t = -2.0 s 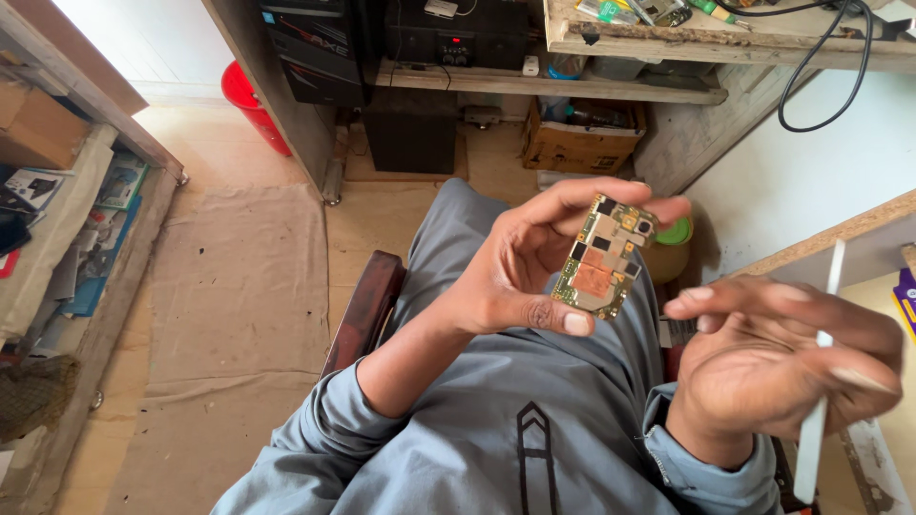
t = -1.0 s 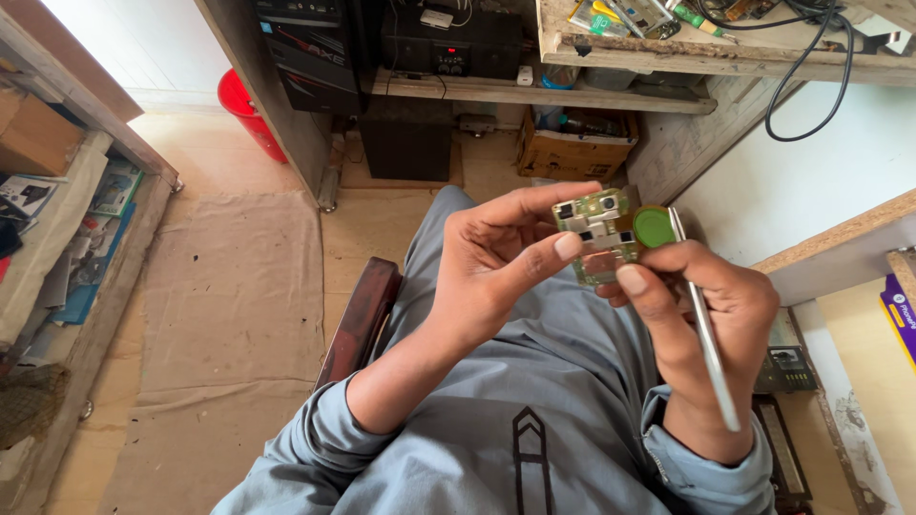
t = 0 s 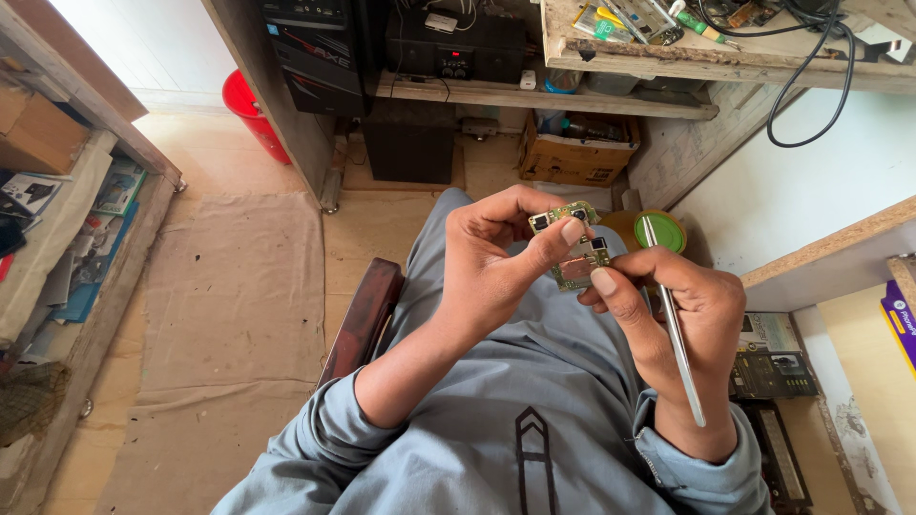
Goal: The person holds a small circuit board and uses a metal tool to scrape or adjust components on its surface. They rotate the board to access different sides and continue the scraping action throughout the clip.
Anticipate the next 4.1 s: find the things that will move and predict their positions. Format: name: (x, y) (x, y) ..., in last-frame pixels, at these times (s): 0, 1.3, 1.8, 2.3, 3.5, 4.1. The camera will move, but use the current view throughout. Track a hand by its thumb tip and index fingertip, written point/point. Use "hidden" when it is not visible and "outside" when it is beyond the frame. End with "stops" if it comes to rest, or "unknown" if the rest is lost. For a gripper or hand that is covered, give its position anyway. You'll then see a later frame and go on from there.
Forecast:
small phone circuit board: (572, 245) (560, 216) (553, 223) (550, 209) (548, 237) (591, 248)
metal tweezers: (673, 320) (618, 241) (606, 241) (610, 228) (629, 218) (790, 322)
right hand: (601, 270)/(602, 277) (581, 229)/(575, 233) (573, 231)/(568, 244) (573, 221)/(570, 233) (576, 225)/(573, 222) (750, 307)/(742, 283)

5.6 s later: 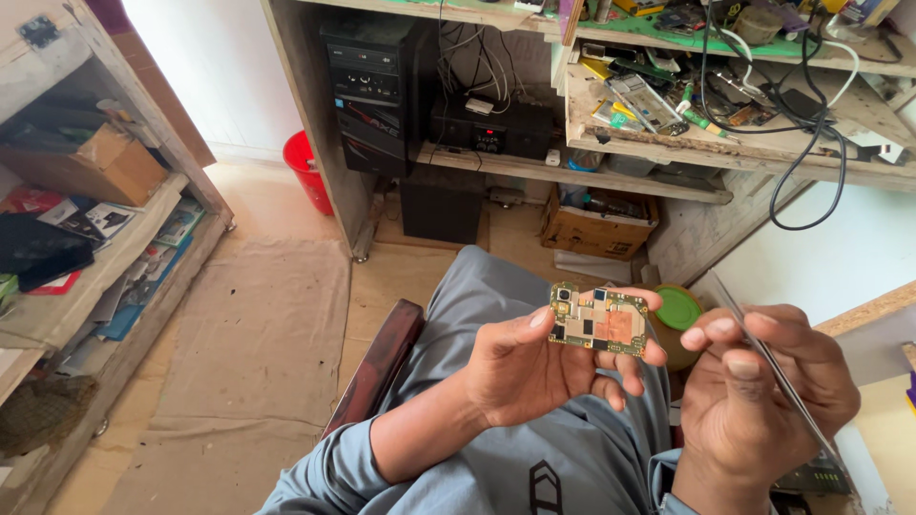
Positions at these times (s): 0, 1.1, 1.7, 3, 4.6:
small phone circuit board: (598, 319) (608, 329) (597, 330) (540, 345) (566, 338)
metal tweezers: (781, 375) (723, 381) (709, 378) (600, 374) (621, 378)
left hand: (539, 307)/(639, 311) (551, 321)/(622, 338) (540, 294)/(615, 328) (514, 303)/(561, 337) unknown
right hand: (745, 359)/(747, 339) (626, 367)/(676, 348) (611, 364)/(656, 342) (550, 368)/(575, 354) (570, 364)/(600, 351)

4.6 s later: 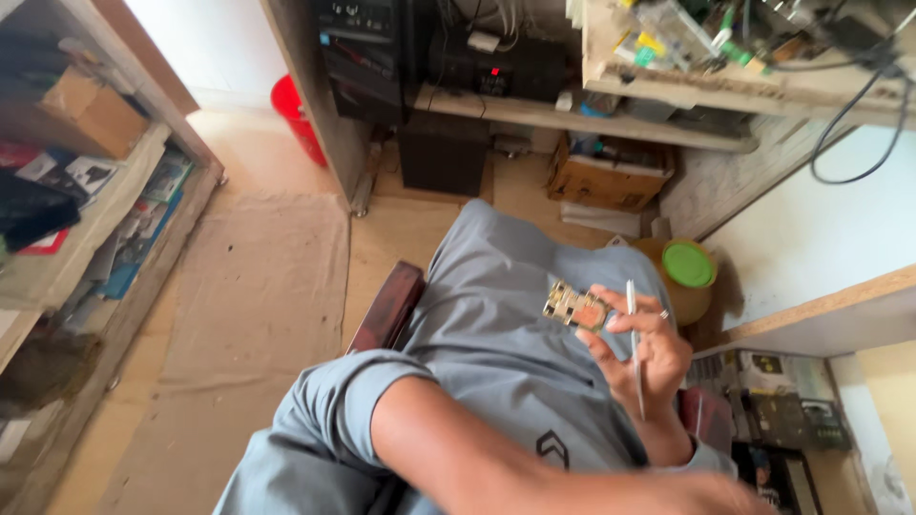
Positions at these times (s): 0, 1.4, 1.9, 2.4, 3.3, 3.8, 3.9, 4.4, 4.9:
small phone circuit board: (577, 308) (575, 306) (578, 308) (581, 306) (554, 322) (548, 321) (545, 318) (548, 317) (552, 311)
metal tweezers: (635, 351) (632, 349) (635, 350) (639, 350) (611, 353) (605, 355) (604, 352) stops
right hand: (581, 335)/(613, 323) (579, 334)/(610, 324) (583, 335)/(612, 324) (584, 332)/(618, 322) (561, 342)/(585, 333) (553, 343)/(577, 332) (555, 341)/(576, 329) (554, 340)/(572, 321) (559, 335)/(579, 319)

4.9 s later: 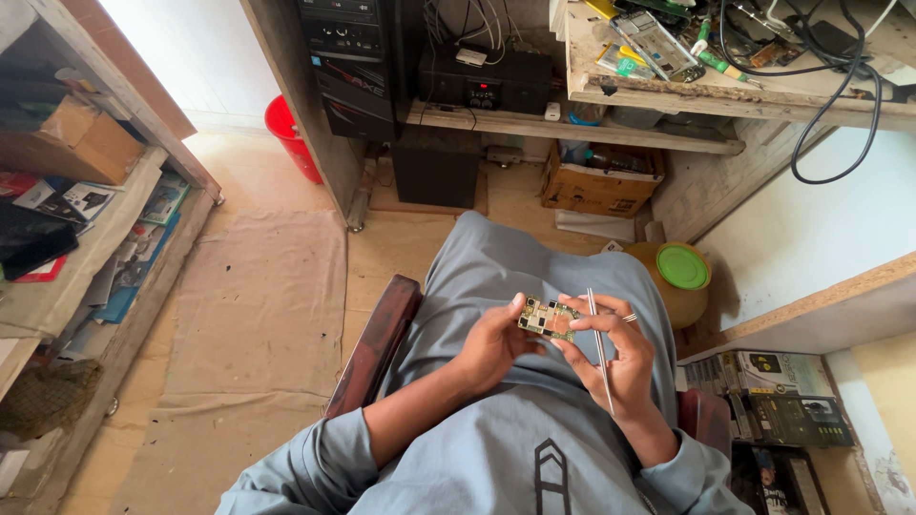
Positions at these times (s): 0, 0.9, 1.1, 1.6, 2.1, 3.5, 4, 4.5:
small phone circuit board: (548, 318) (547, 318) (546, 317) (547, 318) (548, 319) (537, 273) (539, 302) (540, 278)
metal tweezers: (601, 351) (593, 353) (593, 353) (595, 354) (596, 354) (588, 299) (583, 301) (585, 286)
right hand: (555, 340)/(574, 324) (551, 338)/(569, 322) (552, 339)/(570, 323) (552, 339)/(572, 323) (553, 340)/(572, 324) (542, 295)/(564, 274) (550, 315)/(557, 299) (551, 295)/(569, 274)

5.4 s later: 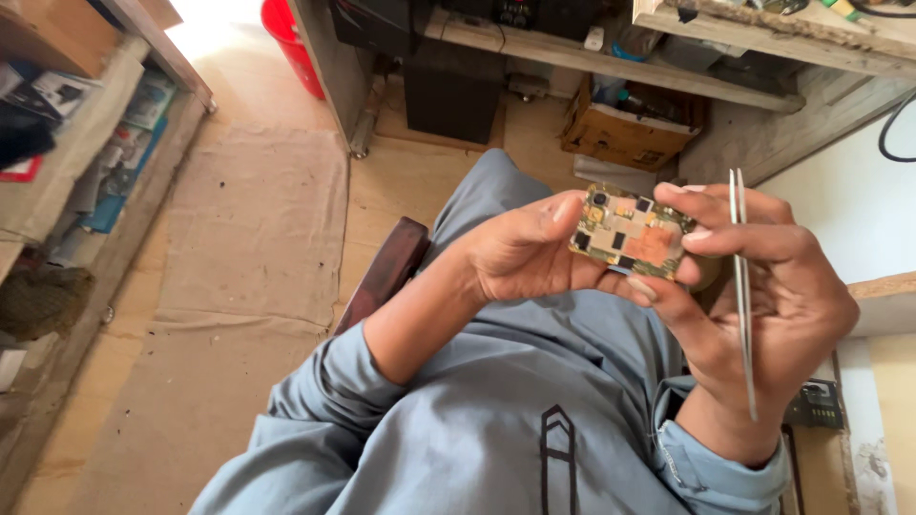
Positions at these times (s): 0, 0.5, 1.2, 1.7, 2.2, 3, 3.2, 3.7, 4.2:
small phone circuit board: (630, 232) (627, 255) (640, 261) (639, 251) (629, 245) (626, 270) stops
metal tweezers: (743, 290) (894, 406) (861, 361) (872, 336) (868, 352) (850, 371) (836, 382) (815, 396) (816, 407)
left hand: (565, 199)/(652, 233) (556, 202)/(663, 261) (572, 200)/(680, 269) (572, 216)/(685, 253) (554, 217)/(681, 236) (552, 223)/(675, 267) (551, 222)/(677, 263) (548, 219)/(675, 255) (547, 224)/(672, 264)
right hand: (648, 279)/(698, 243) outside/(863, 312) (797, 344)/(813, 317) (815, 310)/(825, 292) (815, 318)/(821, 298) (790, 321)/(856, 297) (775, 333)/(828, 306) (759, 340)/(809, 326) (756, 348)/(804, 334)

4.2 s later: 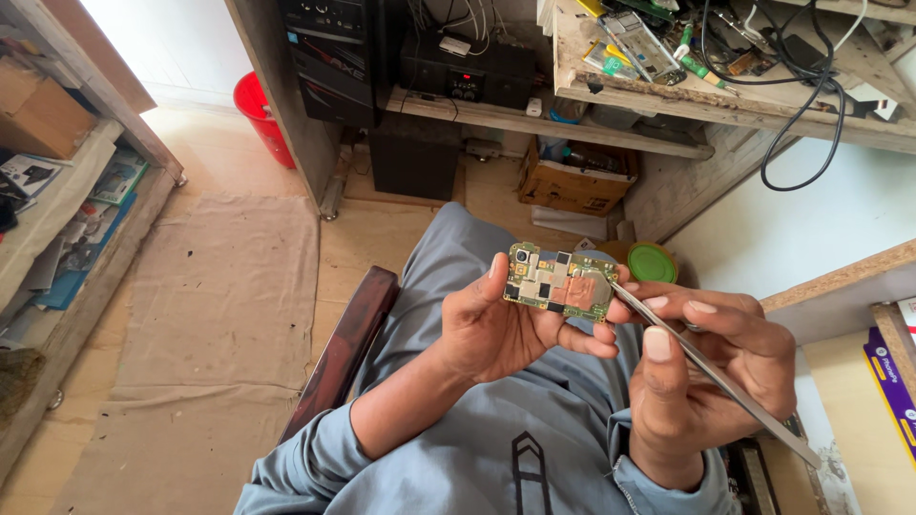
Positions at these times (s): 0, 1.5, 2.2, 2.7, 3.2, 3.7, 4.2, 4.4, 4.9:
left hand: (495, 249)/(601, 275) (490, 280)/(597, 289) (494, 258)/(598, 275) (493, 273)/(599, 279) (494, 276)/(599, 283) (502, 284)/(596, 276) (501, 280)/(600, 276) (498, 277)/(596, 273) (491, 270)/(591, 271)
right hand: (663, 329)/(697, 315) (661, 327)/(679, 331) (677, 320)/(693, 319) (664, 323)/(683, 326) (661, 317)/(682, 320) (668, 313)/(687, 319) (663, 310)/(678, 312) (660, 312)/(676, 314) (658, 308)/(672, 318)

